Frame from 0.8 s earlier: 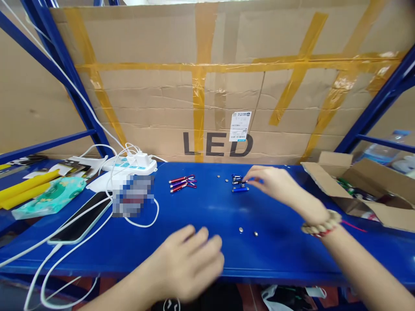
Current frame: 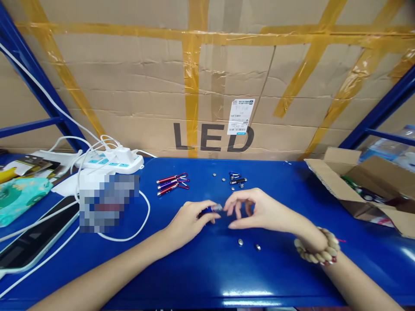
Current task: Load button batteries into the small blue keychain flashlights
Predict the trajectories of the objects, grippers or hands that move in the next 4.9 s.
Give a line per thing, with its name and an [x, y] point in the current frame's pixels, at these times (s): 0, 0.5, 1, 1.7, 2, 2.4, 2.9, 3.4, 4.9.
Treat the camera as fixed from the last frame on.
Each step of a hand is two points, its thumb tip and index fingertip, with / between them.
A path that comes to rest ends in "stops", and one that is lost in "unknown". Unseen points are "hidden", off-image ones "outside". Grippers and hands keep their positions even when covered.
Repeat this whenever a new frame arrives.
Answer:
blue keychain flashlight body: [211, 209] [204, 197] [205, 200] [207, 204] [211, 207] [210, 208] [208, 209] [204, 201] [205, 201]
silver button battery: [241, 242] [241, 242] [223, 223] [225, 199] [220, 208] [216, 209] hidden hidden hidden
left hand: [216, 212]/[220, 214] [211, 198]/[211, 206] [212, 201]/[216, 206] [215, 207]/[220, 212] [218, 212]/[219, 219] [218, 212]/[214, 221] [217, 210]/[212, 220] [214, 202]/[220, 206] [215, 202]/[218, 209]
right hand: [234, 233]/[228, 219] [259, 276]/[237, 242] [221, 225]/[222, 223] [230, 196]/[227, 192] [222, 207]/[218, 195] [216, 210]/[216, 203] [218, 214]/[217, 210] [227, 199]/[224, 199] [226, 202]/[228, 202]

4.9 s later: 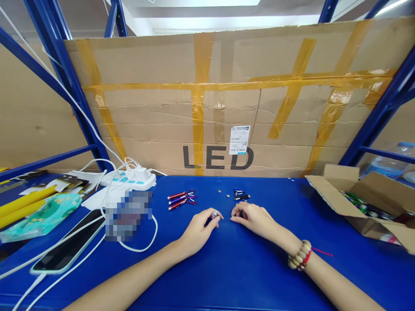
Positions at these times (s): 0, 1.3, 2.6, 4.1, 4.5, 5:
left hand: [220, 215]/[223, 222] [215, 211]/[217, 219] [217, 217]/[221, 207] [213, 209]/[220, 209] [219, 216]/[222, 220] [220, 221]/[226, 224]
right hand: [231, 217]/[233, 217] [226, 212]/[224, 204] [225, 201]/[224, 201] [236, 201]/[236, 203] [225, 211]/[224, 213] [220, 220]/[225, 221]

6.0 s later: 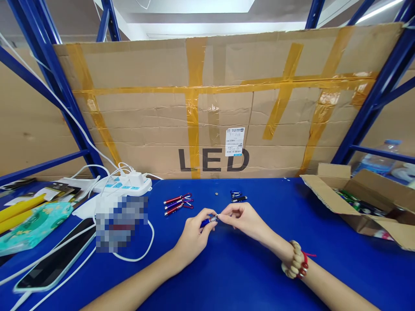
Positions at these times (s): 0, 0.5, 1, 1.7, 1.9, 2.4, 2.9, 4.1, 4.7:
blue keychain flashlight body: [208, 221] [203, 213] [201, 214] [207, 222] [208, 225] [204, 217] [207, 219] [208, 223] [211, 223]
left hand: [215, 220]/[218, 219] [209, 210]/[211, 210] [209, 212]/[208, 211] [218, 225]/[222, 218] [219, 226]/[224, 218] [214, 215]/[214, 214] [214, 217]/[217, 222] [218, 222]/[221, 223] [217, 222]/[222, 228]
right hand: [216, 217]/[220, 219] [238, 193]/[237, 192] [229, 217]/[226, 212] [219, 209]/[218, 212] [213, 220]/[212, 222] [234, 199]/[231, 195] [232, 204]/[229, 201] [223, 203]/[221, 205] [218, 218]/[220, 221]

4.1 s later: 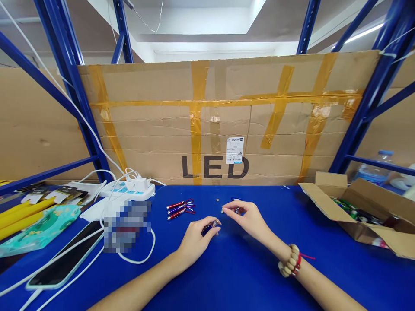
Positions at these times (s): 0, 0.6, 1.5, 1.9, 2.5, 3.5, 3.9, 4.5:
blue keychain flashlight body: [209, 227] [212, 227] [210, 225] [212, 230] [212, 233] [205, 218] stops
left hand: [219, 226]/[221, 227] [218, 226]/[223, 232] [215, 224]/[220, 224] [219, 230]/[221, 234] [215, 233]/[216, 238] [211, 217]/[213, 217] [210, 215]/[213, 218] [212, 216]/[213, 222]
right hand: [224, 208]/[222, 210] [218, 222]/[221, 226] [216, 221]/[219, 222] [220, 227]/[221, 230] [215, 230]/[221, 235] [244, 193]/[243, 193] [243, 206]/[239, 206] [249, 202]/[239, 199]

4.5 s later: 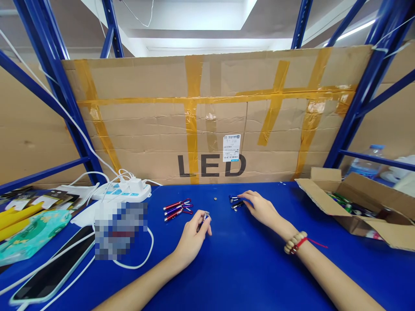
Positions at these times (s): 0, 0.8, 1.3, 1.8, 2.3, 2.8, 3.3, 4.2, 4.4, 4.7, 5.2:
black keychain flashlight: [238, 205] [239, 203] [238, 197] [243, 198] [243, 204] [243, 206] [245, 202] [253, 201] [247, 197] [246, 198] [248, 204]
left hand: [210, 216]/[212, 222] [213, 216]/[212, 222] [213, 217]/[212, 227] [216, 222]/[213, 226] [215, 221]/[214, 226] [215, 221]/[214, 226] [209, 214]/[210, 218] [213, 220]/[212, 225] [213, 220]/[212, 224] [212, 221]/[213, 224] [212, 227]/[214, 222]
right hand: [247, 200]/[237, 198] [247, 204]/[243, 203] [247, 196]/[244, 197] [245, 197]/[243, 197] [237, 205]/[234, 196] [237, 207]/[235, 208] [245, 192]/[242, 193] [247, 203]/[247, 198] [243, 200]/[240, 196] [241, 200]/[237, 198] [247, 204]/[241, 203]

